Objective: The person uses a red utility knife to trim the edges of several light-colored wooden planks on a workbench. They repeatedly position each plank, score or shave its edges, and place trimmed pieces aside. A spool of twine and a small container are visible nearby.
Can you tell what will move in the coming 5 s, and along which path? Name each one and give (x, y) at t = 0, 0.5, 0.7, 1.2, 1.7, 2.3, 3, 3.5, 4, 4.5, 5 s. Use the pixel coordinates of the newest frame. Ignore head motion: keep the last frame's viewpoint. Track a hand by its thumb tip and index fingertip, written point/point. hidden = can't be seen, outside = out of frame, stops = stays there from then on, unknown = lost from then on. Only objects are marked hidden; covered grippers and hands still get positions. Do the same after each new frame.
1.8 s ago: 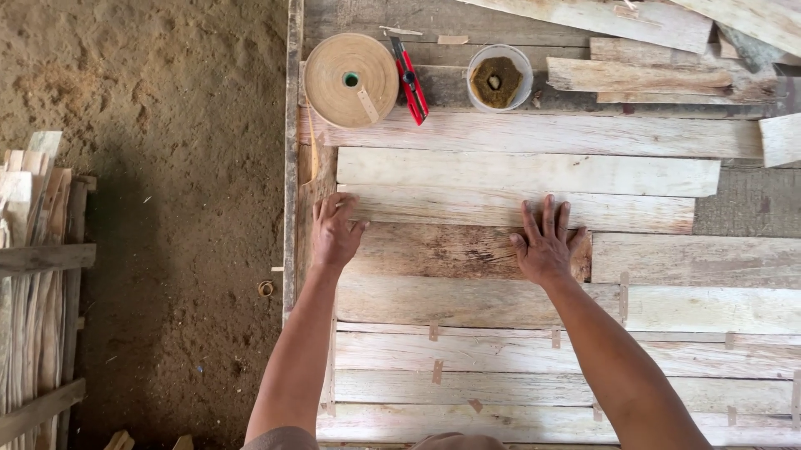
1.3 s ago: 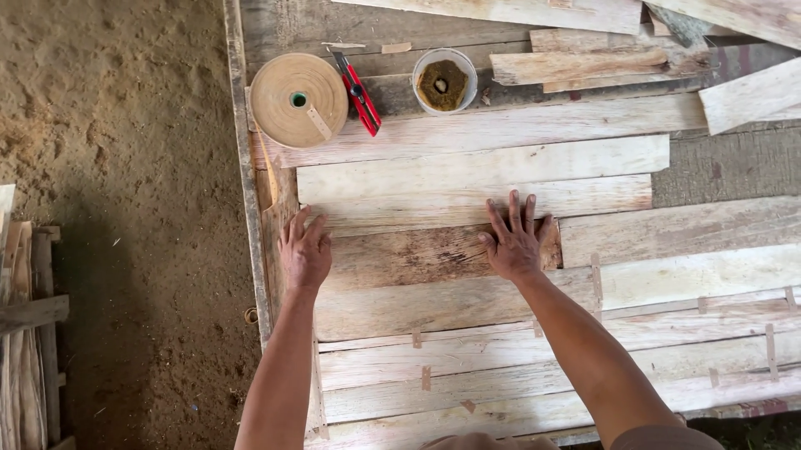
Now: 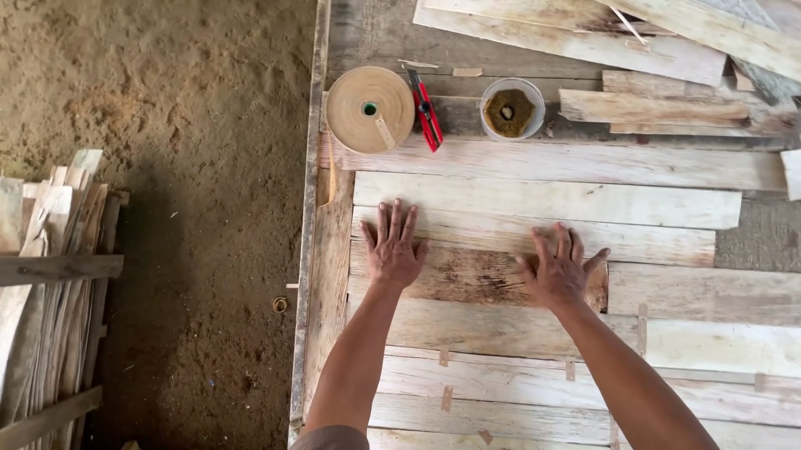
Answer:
red utility knife: (425, 110) (425, 110) (425, 110) (426, 108) (442, 103) (374, 201) (375, 201) (386, 201) (401, 205) (414, 204) (418, 204)
left hand: (429, 241)/(415, 206) (430, 237)/(419, 209) (432, 245)/(424, 212) (443, 240)/(427, 207) (441, 238)/(424, 212) (438, 230)/(415, 212) (440, 234)/(409, 211) (436, 234)/(407, 213) (437, 233)/(408, 214) (414, 224)/(390, 196) (412, 225)/(397, 198)
right hand: (523, 257)/(536, 230) (476, 248)/(485, 214) (474, 249)/(485, 215) (436, 146)/(443, 124) (437, 127)/(447, 122) (401, 207)/(366, 194) (399, 209)/(370, 197) (417, 205)/(381, 197) (430, 208)/(397, 200) (443, 205)/(414, 199) (449, 208)/(418, 200)

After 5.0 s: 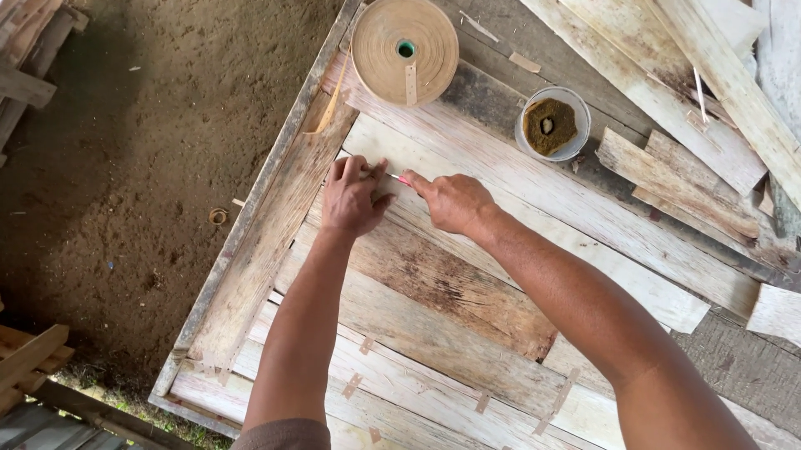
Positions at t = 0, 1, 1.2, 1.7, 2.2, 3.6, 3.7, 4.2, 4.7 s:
red utility knife: (407, 181) (447, 204) (457, 209) (470, 215) (483, 224) (538, 254) (541, 255) (568, 271) (615, 297)
left hand: (389, 199)/(386, 164) (388, 200)/(385, 165) (388, 201)/(384, 165) (421, 187)/(405, 155) (460, 202)/(434, 153) (497, 217)/(483, 178) stops
right hand: (437, 200)/(408, 177) (476, 218)/(445, 197) (488, 227)/(455, 204) (496, 235)/(463, 211) (515, 243)/(479, 219) (565, 274)/(528, 245) (568, 273)/(531, 247) (597, 292)/(559, 263) (644, 321)/(605, 287)

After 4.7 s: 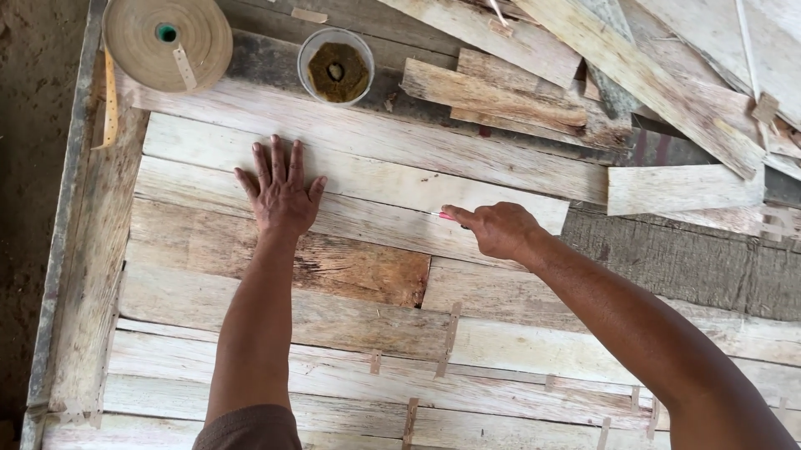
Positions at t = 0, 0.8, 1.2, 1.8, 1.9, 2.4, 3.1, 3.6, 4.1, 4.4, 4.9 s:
red utility knife: (447, 215) (506, 211) (506, 239) (470, 294) stops
pale veneer strip with reddish grain: (338, 215) (338, 215) (338, 215) (338, 215) (338, 215) (338, 215) (374, 228) (379, 233) (379, 226) (376, 214) (368, 216)
left hand: (323, 174)/(296, 141) (281, 211)/(263, 168) (219, 203)/(195, 155) (200, 206)/(188, 158) (200, 201)/(192, 154) (208, 202)/(189, 151) (166, 177)/(159, 176) (160, 163)/(168, 150) (176, 156)/(174, 136) (175, 148)/(175, 137) (195, 199)/(189, 165)
right hand: (486, 231)/(447, 210) (503, 237)/(518, 199) (492, 255)/(519, 236) (413, 258)/(444, 233) (397, 253)/(421, 221) (312, 237)/(316, 190) (310, 218)/(311, 211) (306, 222)/(307, 224) (308, 212)/(304, 200) (316, 213)/(309, 187) (307, 214)/(312, 187)

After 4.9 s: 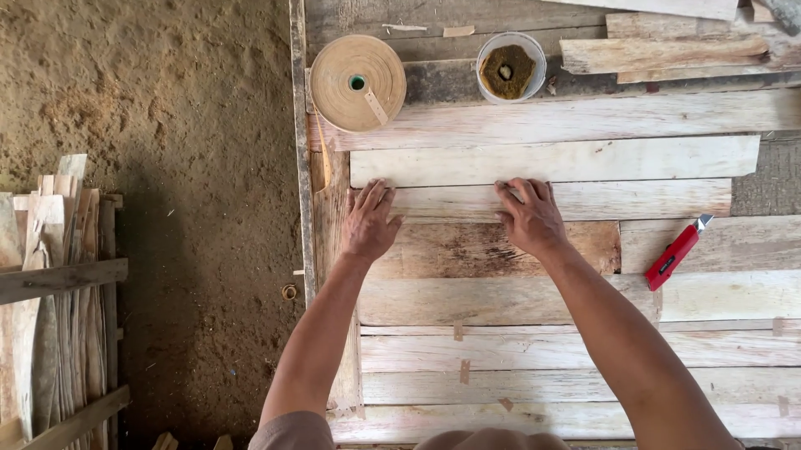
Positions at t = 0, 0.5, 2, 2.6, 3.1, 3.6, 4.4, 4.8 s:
left hand: (402, 219)/(393, 190) (411, 218)/(394, 182) (445, 224)/(431, 183) (608, 227)/(596, 185) (618, 214)/(604, 175) stops
right hand: (499, 210)/(498, 185) (497, 212)/(497, 182) (495, 215)/(499, 181) (711, 207)/(741, 176) (743, 179)/(765, 156) (758, 176)/(777, 153) (748, 181)/(766, 159) (746, 180)/(772, 154)

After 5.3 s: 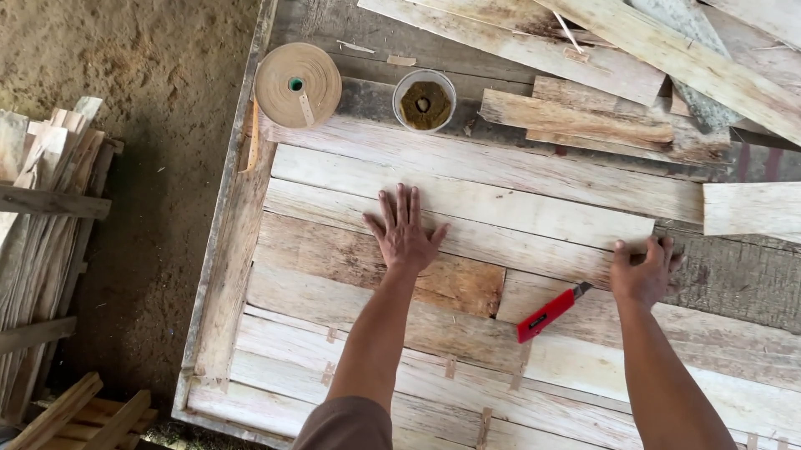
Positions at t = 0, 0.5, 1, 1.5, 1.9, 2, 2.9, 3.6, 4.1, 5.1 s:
left hand: (448, 223)/(412, 187) (386, 190)/(336, 173) (377, 188)/(329, 170) (374, 189)/(329, 173) (346, 300)/(319, 265) (347, 303)/(323, 268) (339, 315)/(321, 273) (343, 264)/(327, 224) (358, 264)/(340, 218) (490, 238)/(480, 200)
right hand: (619, 242)/(641, 239) (619, 242)/(637, 242) (616, 242)/(633, 239) (615, 247)/(640, 236) (464, 325)/(470, 294) (412, 342)/(408, 309) (387, 333)/(404, 294) (393, 309)/(414, 268) (418, 298)/(432, 261) (643, 235)/(656, 244)

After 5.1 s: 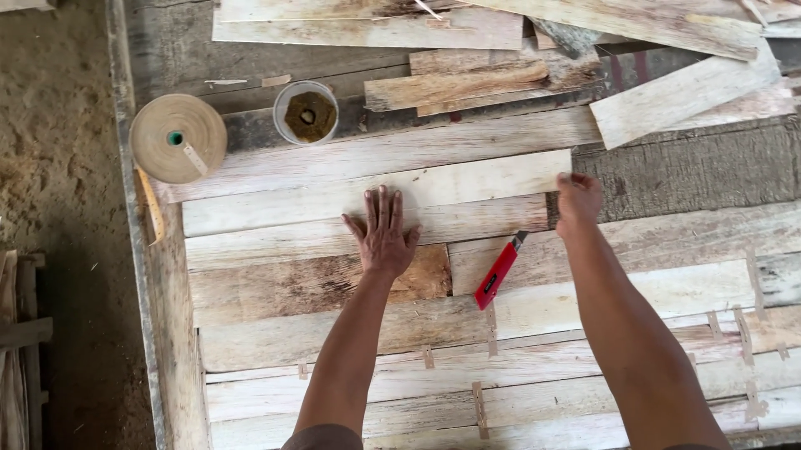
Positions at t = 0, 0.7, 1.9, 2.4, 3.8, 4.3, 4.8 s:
smooth cream-white veneer strip: (379, 194) (388, 182) (336, 211) (341, 221) (410, 189) (398, 190) (385, 191)
left hand: (419, 224)/(397, 192) (403, 222)/(375, 195) (292, 259)/(288, 261) (286, 271)/(282, 268) (254, 224)/(259, 228) (239, 228)/(250, 229) (235, 226)/(247, 226)
right hand: (558, 172)/(573, 176) (588, 160)/(590, 169) (483, 263)/(497, 245) (466, 284)/(475, 263) (505, 185)/(508, 188) (498, 185)/(501, 190) (484, 188)/(482, 195)

